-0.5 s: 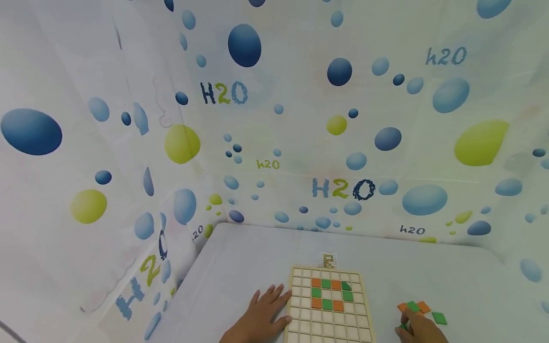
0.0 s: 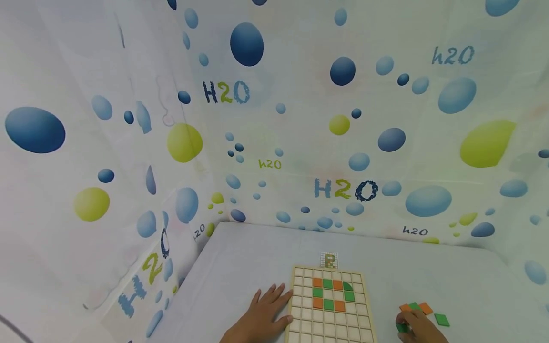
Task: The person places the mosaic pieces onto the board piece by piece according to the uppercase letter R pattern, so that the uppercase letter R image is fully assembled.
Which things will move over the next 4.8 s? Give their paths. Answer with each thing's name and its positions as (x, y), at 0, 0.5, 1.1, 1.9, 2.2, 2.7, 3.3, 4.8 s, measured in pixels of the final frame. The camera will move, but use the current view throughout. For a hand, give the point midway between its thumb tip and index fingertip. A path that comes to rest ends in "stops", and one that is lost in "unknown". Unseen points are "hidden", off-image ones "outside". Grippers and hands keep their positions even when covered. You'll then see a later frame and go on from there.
green quarter-circle tile: (399, 328) (394, 326) (390, 321) (352, 309) stops

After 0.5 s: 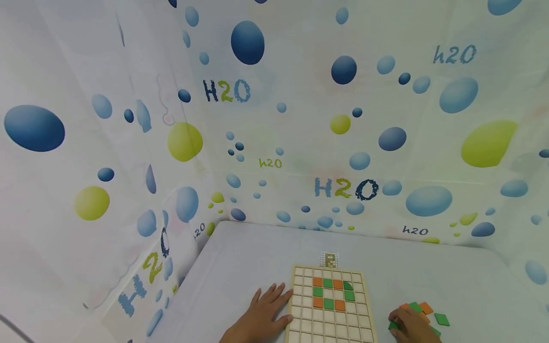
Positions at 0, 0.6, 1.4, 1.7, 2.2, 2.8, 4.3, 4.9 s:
green quarter-circle tile: (394, 326) (390, 321) (352, 309) stops
right hand: (382, 325) (377, 323) (340, 313) (339, 314) (341, 313) (341, 310) (414, 316) unknown

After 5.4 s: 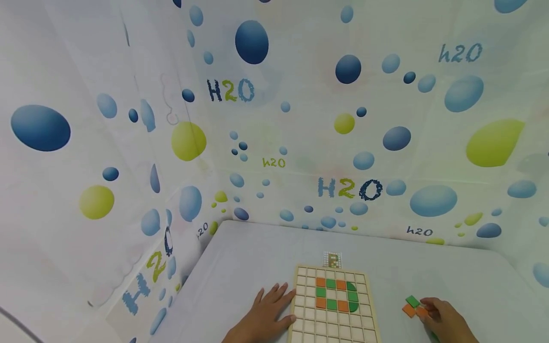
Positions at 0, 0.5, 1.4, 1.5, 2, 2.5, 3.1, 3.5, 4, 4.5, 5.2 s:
green square tile: (413, 301) (411, 294) (371, 289) (361, 291) (327, 308) (321, 312) stops
orange square tile: (409, 311) (409, 311) (409, 311) (409, 311) (409, 311) (409, 311) (409, 311) (409, 311) (409, 311) (399, 315) (392, 314)
right hand: (415, 314) (402, 298) (361, 292) (352, 293) (317, 310) (314, 317) (314, 319) (322, 316) (388, 307) (389, 317) (382, 314)

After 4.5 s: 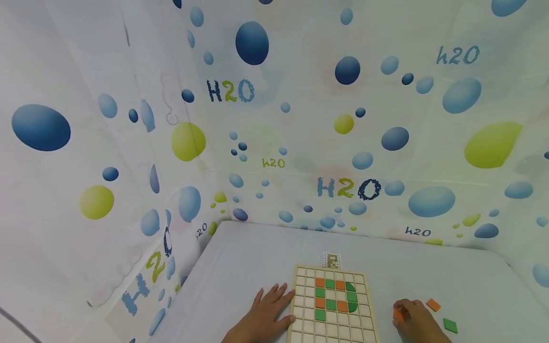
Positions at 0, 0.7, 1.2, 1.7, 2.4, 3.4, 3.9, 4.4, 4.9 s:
orange square tile: (398, 314) (391, 313) (368, 307) (333, 319) stops
orange square tile: (433, 305) (433, 305) (433, 305) (433, 305) (433, 305) (420, 304) (415, 303) (395, 304) (374, 306)
right hand: (388, 317) (381, 314) (356, 307) (322, 320) (324, 323) unknown

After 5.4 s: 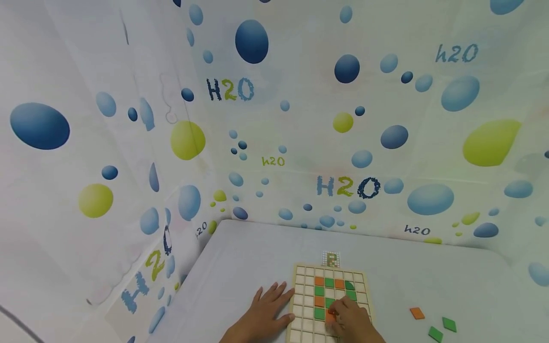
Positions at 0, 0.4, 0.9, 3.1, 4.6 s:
orange square tile: (330, 318) (321, 324) stops
green square tile: (435, 333) (435, 333) (435, 333) (388, 325) (343, 327)
right hand: (321, 319) (310, 329) (310, 328) (379, 324) (335, 330)

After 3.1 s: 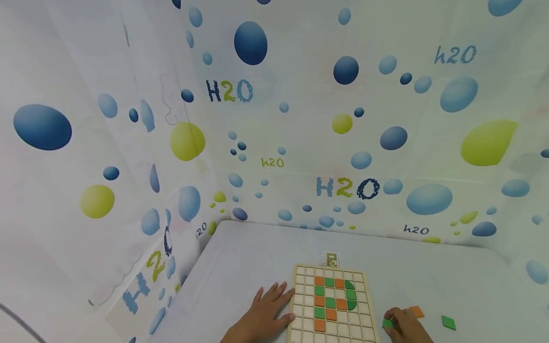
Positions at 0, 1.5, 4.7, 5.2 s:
green square tile: (388, 324) (343, 327) stops
right hand: (379, 323) (335, 330) unknown

